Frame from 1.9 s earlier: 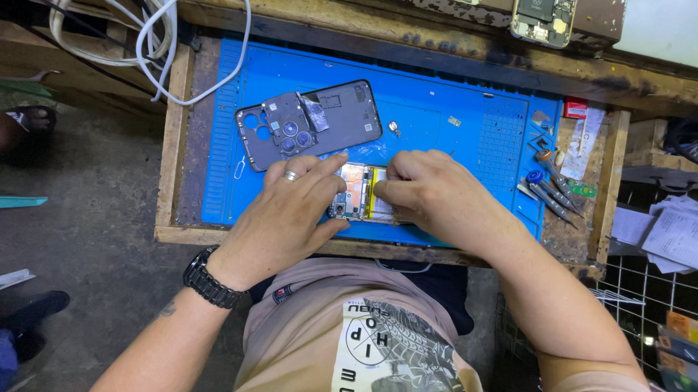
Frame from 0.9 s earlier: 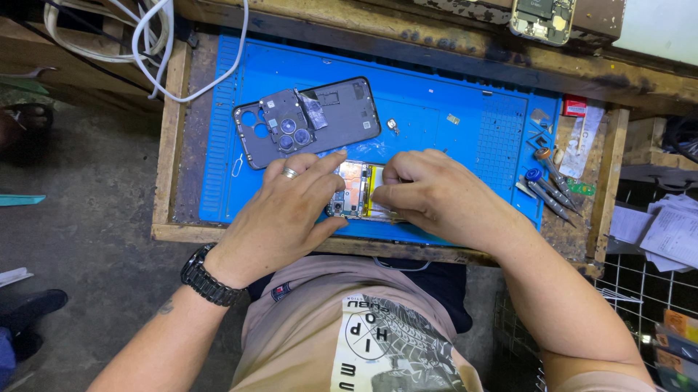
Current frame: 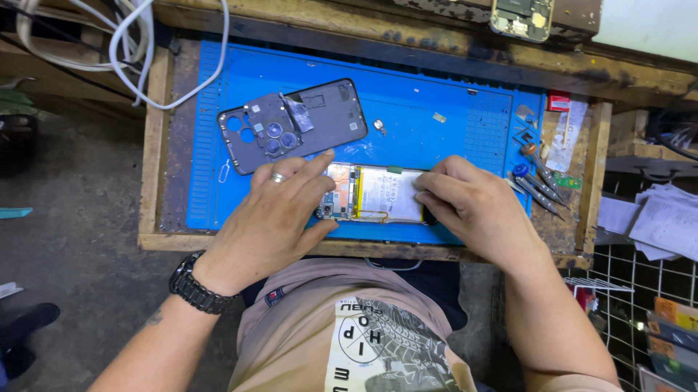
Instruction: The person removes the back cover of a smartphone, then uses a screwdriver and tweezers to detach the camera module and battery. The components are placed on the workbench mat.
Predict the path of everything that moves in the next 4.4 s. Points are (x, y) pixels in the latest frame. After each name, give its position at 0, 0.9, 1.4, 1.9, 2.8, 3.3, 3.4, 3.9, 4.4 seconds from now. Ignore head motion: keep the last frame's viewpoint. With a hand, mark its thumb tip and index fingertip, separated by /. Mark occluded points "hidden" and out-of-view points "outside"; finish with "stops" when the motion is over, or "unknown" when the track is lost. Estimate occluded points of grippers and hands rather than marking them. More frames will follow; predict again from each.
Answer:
silver phone battery with yellow edges: (389, 194) (385, 198) (383, 202) (386, 204) (392, 236) (466, 204) (468, 201) (419, 190) (387, 193)
left hand: (332, 228)/(330, 186) (328, 229)/(321, 201) (328, 232)/(342, 179) (330, 229)/(336, 182) (332, 231)/(336, 184) (330, 229)/(330, 189) (330, 229)/(332, 188) (359, 232)/(354, 181) (374, 212)/(374, 202)
right hand: (422, 201)/(420, 185) (393, 183)/(394, 173) (406, 189)/(400, 178) (407, 191)/(405, 183) (417, 254)/(410, 239) (480, 217)/(497, 209) (485, 214)/(502, 201) (443, 196)/(445, 182) (410, 200)/(413, 184)

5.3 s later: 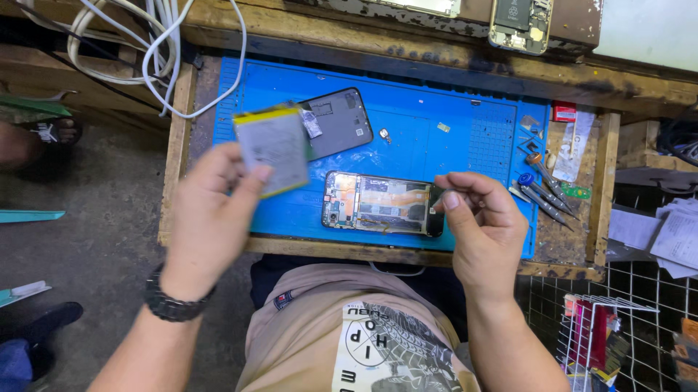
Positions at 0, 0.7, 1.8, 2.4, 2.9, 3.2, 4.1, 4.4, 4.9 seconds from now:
opened smartphone body: (383, 205) (383, 205) (382, 205) (380, 205) (380, 153) (369, 149) (363, 153) (365, 164) (370, 177)
silver phone battery with yellow edges: (272, 150) (335, 117) (338, 111) stops
thin yellow flex cable: (375, 224) (375, 224) (374, 224) (376, 230) (372, 162) (359, 153) (384, 187) (366, 187) (360, 198)
left hand: (267, 173)/(264, 155) (330, 131)/(310, 95) (335, 241)/(344, 185) (337, 235)/(343, 201) (322, 135)/(385, 117) (314, 131)/(392, 119) (318, 165)/(374, 119) (321, 157)/(389, 141) (334, 161)/(386, 151)
right hand: (448, 197)/(454, 176) (465, 202)/(468, 188) (425, 233)/(433, 195) (425, 204)/(425, 175) (402, 200)/(397, 182) (401, 199)/(410, 177) (357, 193)/(360, 184) (386, 189)/(389, 174) (364, 184)/(368, 168)

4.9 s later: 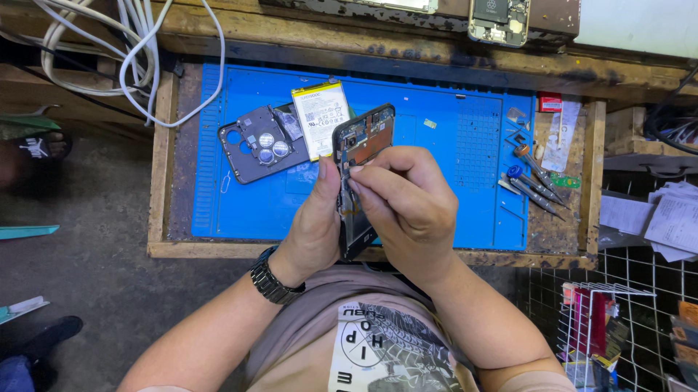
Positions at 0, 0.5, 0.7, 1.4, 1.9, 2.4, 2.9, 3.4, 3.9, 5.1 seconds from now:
opened smartphone body: (361, 177) (363, 184) (359, 183) (142, 197) (168, 190) (255, 181) (318, 177) (299, 168) (330, 173) (371, 169)
thin yellow flex cable: (349, 199) (351, 200) (335, 195) (289, 182) (262, 175) stops
left hand: (323, 163)/(376, 151) (329, 159)/(380, 154) (322, 157)/(380, 153) (41, 223)/(156, 161) (76, 207)/(183, 149) (183, 174)/(266, 132) (260, 165)/(337, 139) (269, 212)/(314, 138) (318, 221)/(334, 139) (395, 215)/(355, 132)
right hand: (354, 185)/(357, 169) (356, 181)/(365, 171) (361, 188)/(370, 181) (292, 170)/(295, 160) (276, 158)/(283, 150) (316, 209)/(307, 191) (317, 212)/(318, 189) (310, 220)/(319, 214) (349, 223)/(343, 203) (380, 202)/(379, 199)

